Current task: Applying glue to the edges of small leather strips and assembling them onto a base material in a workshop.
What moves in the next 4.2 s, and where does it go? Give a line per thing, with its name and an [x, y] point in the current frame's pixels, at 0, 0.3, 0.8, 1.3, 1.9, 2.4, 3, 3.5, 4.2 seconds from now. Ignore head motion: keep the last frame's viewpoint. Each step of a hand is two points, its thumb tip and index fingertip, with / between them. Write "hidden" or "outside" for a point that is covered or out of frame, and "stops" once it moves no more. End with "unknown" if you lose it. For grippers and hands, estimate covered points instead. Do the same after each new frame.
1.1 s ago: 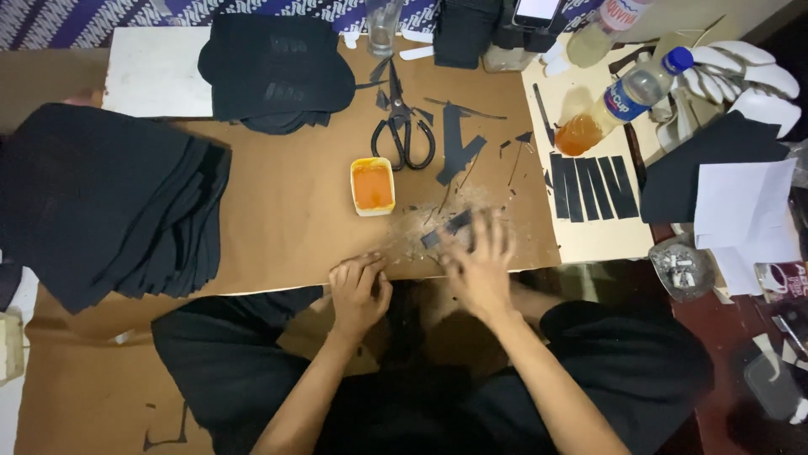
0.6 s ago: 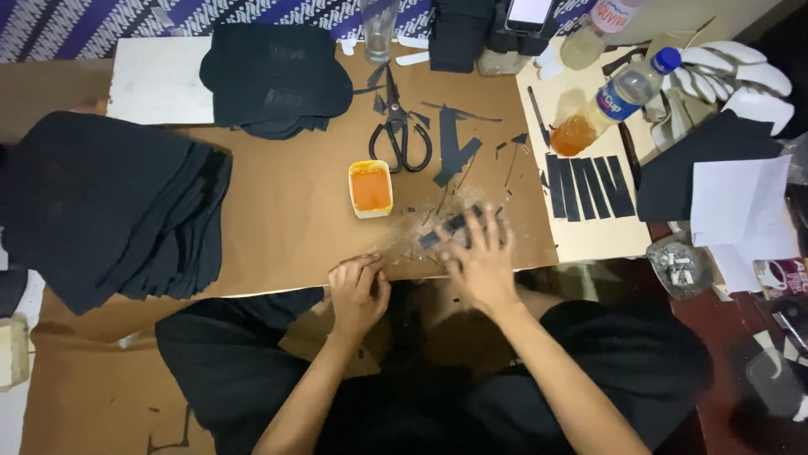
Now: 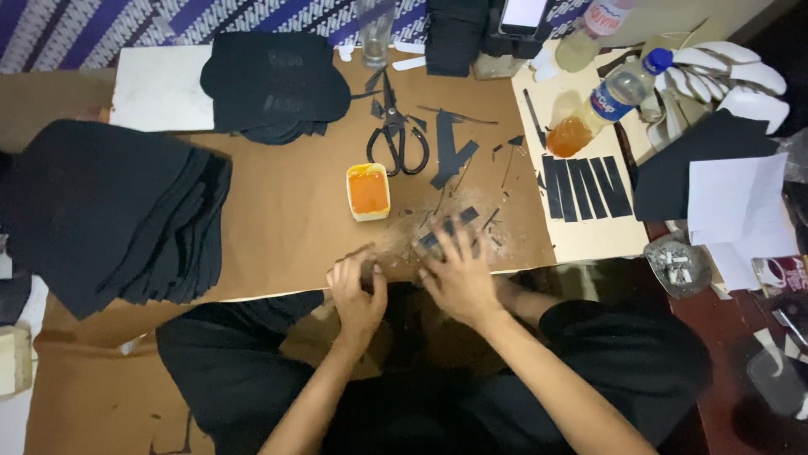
small black leather strip: [448, 227] [448, 227] [448, 227] [450, 227] [499, 236] [526, 251] [570, 239] [591, 232] [589, 231]
left hand: [376, 267]/[378, 257] [407, 259]/[409, 247] [416, 243]/[414, 241] [416, 237]/[410, 248] [462, 254]/[463, 255] [493, 258]/[493, 258] [538, 244]/[541, 244] [560, 236]/[567, 243] [547, 234]/[553, 237]
right hand: [419, 272]/[413, 251] [468, 234]/[464, 214] [512, 231]/[518, 223] [520, 240]/[531, 222] [539, 231]/[537, 212] [569, 243]/[581, 220] [625, 241]/[645, 229] [620, 249]/[642, 228] [628, 244]/[644, 248]

